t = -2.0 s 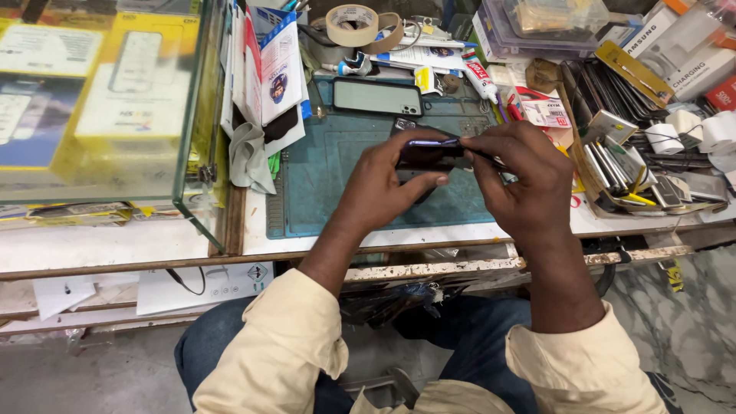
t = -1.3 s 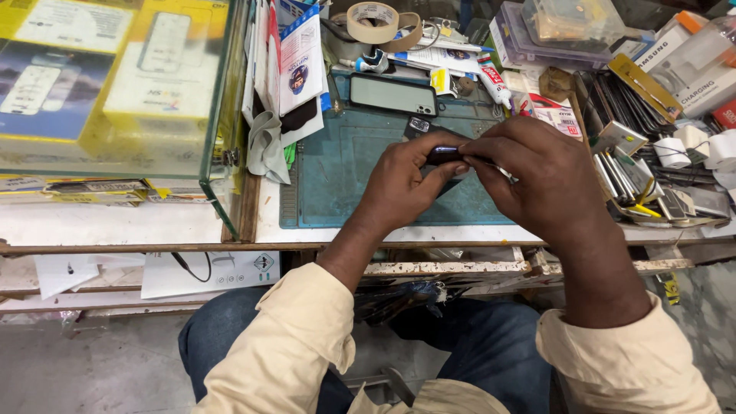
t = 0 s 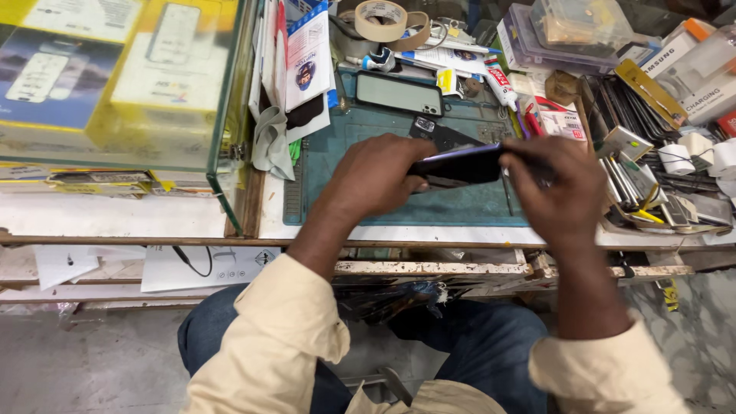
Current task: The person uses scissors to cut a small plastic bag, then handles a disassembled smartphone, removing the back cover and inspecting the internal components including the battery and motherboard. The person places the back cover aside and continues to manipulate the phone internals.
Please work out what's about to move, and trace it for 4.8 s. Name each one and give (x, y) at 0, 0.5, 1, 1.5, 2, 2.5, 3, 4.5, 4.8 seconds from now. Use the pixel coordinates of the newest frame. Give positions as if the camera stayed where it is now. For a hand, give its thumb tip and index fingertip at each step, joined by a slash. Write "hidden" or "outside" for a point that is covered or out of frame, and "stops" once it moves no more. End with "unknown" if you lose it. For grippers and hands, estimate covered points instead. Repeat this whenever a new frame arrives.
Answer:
smartphone body: (455, 166) (439, 193) (439, 197) (433, 194) (426, 193) (418, 193) (404, 189) (420, 174) (420, 174)
thin black pry pick: (534, 166) (491, 200) (489, 202) (456, 198) (452, 200) (427, 196) (433, 195) (456, 152) (457, 154)
left hand: (421, 189)/(431, 160) (420, 202)/(425, 187) (420, 207)/(427, 192) (420, 204)/(428, 188) (417, 202)/(428, 185) (419, 200)/(426, 188) (393, 205)/(401, 183) (431, 174)/(424, 156) (430, 173)/(424, 153)
right hand: (501, 158)/(509, 143) (471, 196)/(476, 186) (472, 199)/(472, 187) (457, 200)/(444, 185) (463, 202)/(451, 188) (439, 196)/(430, 184) (448, 196)/(430, 185) (443, 158)/(446, 143) (444, 160)/(447, 143)

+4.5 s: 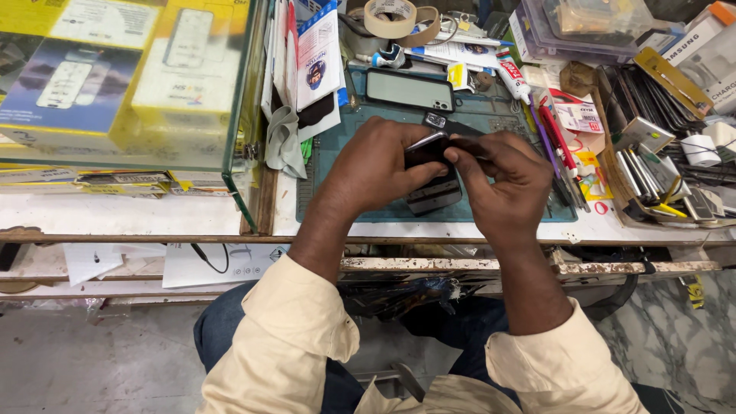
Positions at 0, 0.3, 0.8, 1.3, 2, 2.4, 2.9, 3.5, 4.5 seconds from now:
smartphone body: (431, 170) (431, 170) (433, 171) (438, 174) (451, 160) (471, 182) (473, 193) (470, 195) (409, 148)
thin black pry pick: (467, 147) (468, 149) (457, 158) (451, 164) (490, 166) (505, 182) (502, 196) (474, 198) hidden
left hand: (442, 170)/(434, 152) (441, 169)/(435, 149) (444, 175)/(443, 151) (445, 176)/(444, 150) (444, 178)/(450, 145) (452, 197)/(467, 171) (454, 187)/(464, 187) (450, 187)/(462, 185) (425, 134)/(427, 112)
right hand: (454, 154)/(457, 139) (455, 155)/(458, 138) (468, 159)/(453, 133) (475, 155)/(459, 138) (480, 167)/(484, 163) (490, 185)/(498, 179) (488, 194)/(492, 186) (491, 192)/(481, 184) (463, 196)/(477, 170)

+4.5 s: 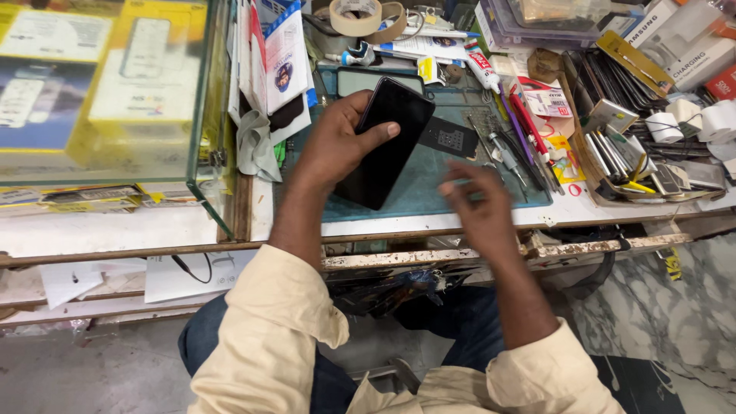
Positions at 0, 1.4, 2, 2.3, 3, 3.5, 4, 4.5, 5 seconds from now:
smartphone body: (384, 144) (387, 167) (390, 177) (390, 178) stops
purple-edged phone back housing: hidden (388, 168) (391, 177) (391, 178) (388, 178) (386, 173) (418, 144) (432, 128) (432, 130)
black motherboard cover plate: hidden (364, 166) (365, 178) (364, 179) (360, 180) stops
left hand: (398, 129)/(399, 107) (386, 202)/(362, 142) (366, 214)/(357, 159) (367, 216)/(357, 158) (355, 216)/(356, 145) (364, 203)/(356, 144) (372, 186)/(365, 120) (358, 219)/(347, 153) (357, 217)/(347, 163)
right hand: (442, 188)/(454, 161) (425, 185)/(418, 172) (422, 200)/(421, 181) (425, 200)/(422, 187) (424, 198)/(428, 187) (433, 189)/(435, 182) (455, 171)/(457, 162) (468, 144)/(470, 134) (465, 147)/(467, 137)

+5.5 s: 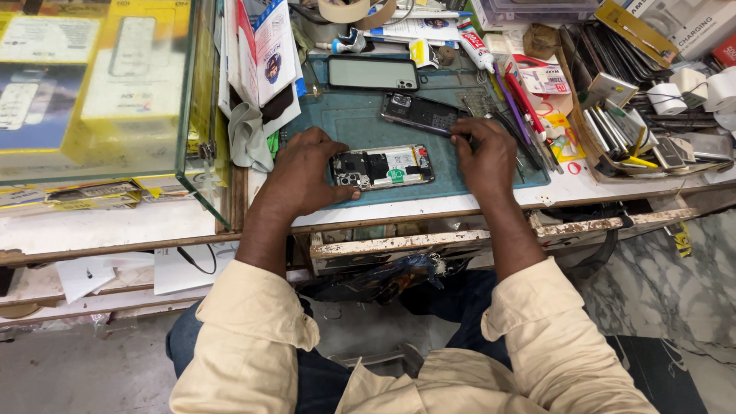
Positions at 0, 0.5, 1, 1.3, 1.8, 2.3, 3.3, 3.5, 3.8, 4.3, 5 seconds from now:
black motherboard cover plate: (354, 170) (358, 168) (361, 168) (361, 168) (360, 171) (361, 171) (399, 124) (419, 108) (406, 111) (397, 111) (397, 111)
left hand: (355, 201)/(345, 150) (358, 200)/(351, 147) (361, 199)/(360, 127) (363, 200)/(361, 125) (361, 202)/(353, 142) (348, 200)/(342, 148) (358, 191)/(348, 128) (362, 195)/(352, 135) (360, 207)/(348, 142) (358, 199)/(348, 149) (352, 202)/(342, 147)
right hand: (455, 136)/(456, 128) (422, 169)/(429, 140) (413, 197)/(421, 144) (413, 196)/(422, 148) (415, 192)/(416, 156) (386, 177)/(393, 167) (410, 124)/(417, 102) (426, 101)/(436, 83) (418, 110)/(432, 91) (435, 144)/(434, 139) (484, 125)/(466, 139)

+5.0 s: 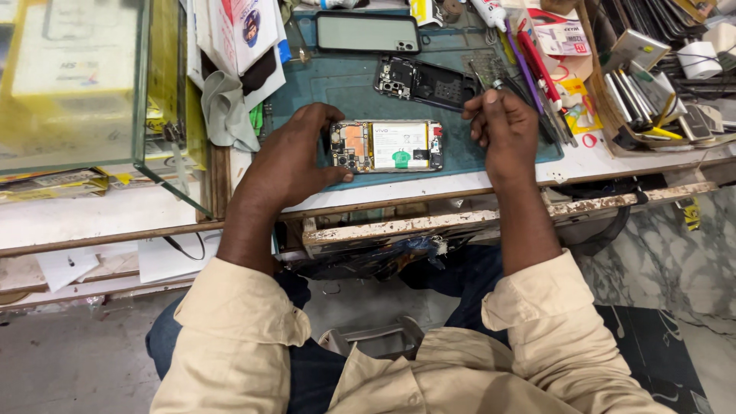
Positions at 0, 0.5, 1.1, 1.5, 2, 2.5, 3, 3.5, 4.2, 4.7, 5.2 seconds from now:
right hand: (491, 92)/(471, 108) (457, 145)/(456, 148) (443, 166)/(444, 157) (442, 174)/(445, 153) (432, 175)/(447, 156) (424, 171)/(446, 164) (439, 168)/(446, 150) (444, 160)/(444, 149) (443, 156)/(445, 149) (438, 157)/(444, 150) (431, 133)/(438, 129)

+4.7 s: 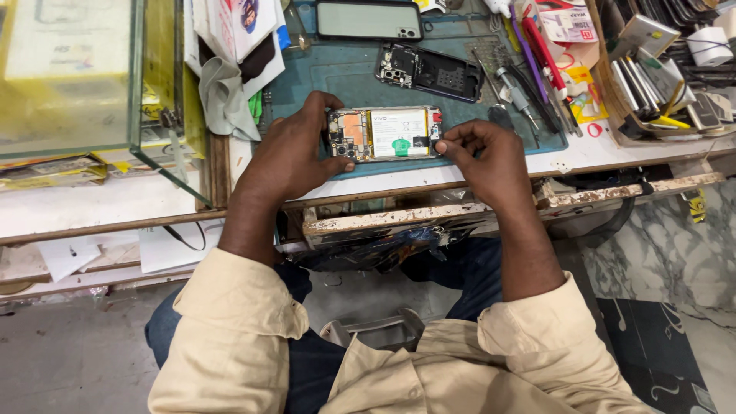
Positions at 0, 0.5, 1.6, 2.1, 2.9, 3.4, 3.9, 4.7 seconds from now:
smartphone body: (384, 133) (388, 132) (394, 133) (401, 131) (399, 129) (395, 119) (385, 102) (388, 101)
left hand: (350, 167)/(334, 107) (358, 166)/(342, 99) (371, 168)/(360, 98) (374, 167)/(365, 94) (373, 162)/(369, 90) (379, 142)/(355, 76) (389, 126)/(370, 83) (384, 133)/(388, 112)
right hand: (440, 147)/(446, 140) (433, 123)/(440, 118) (393, 122)/(396, 108) (402, 116)/(403, 92) (397, 115)/(397, 99) (402, 162)/(393, 96) (393, 133)/(387, 92) (384, 150)/(391, 84)

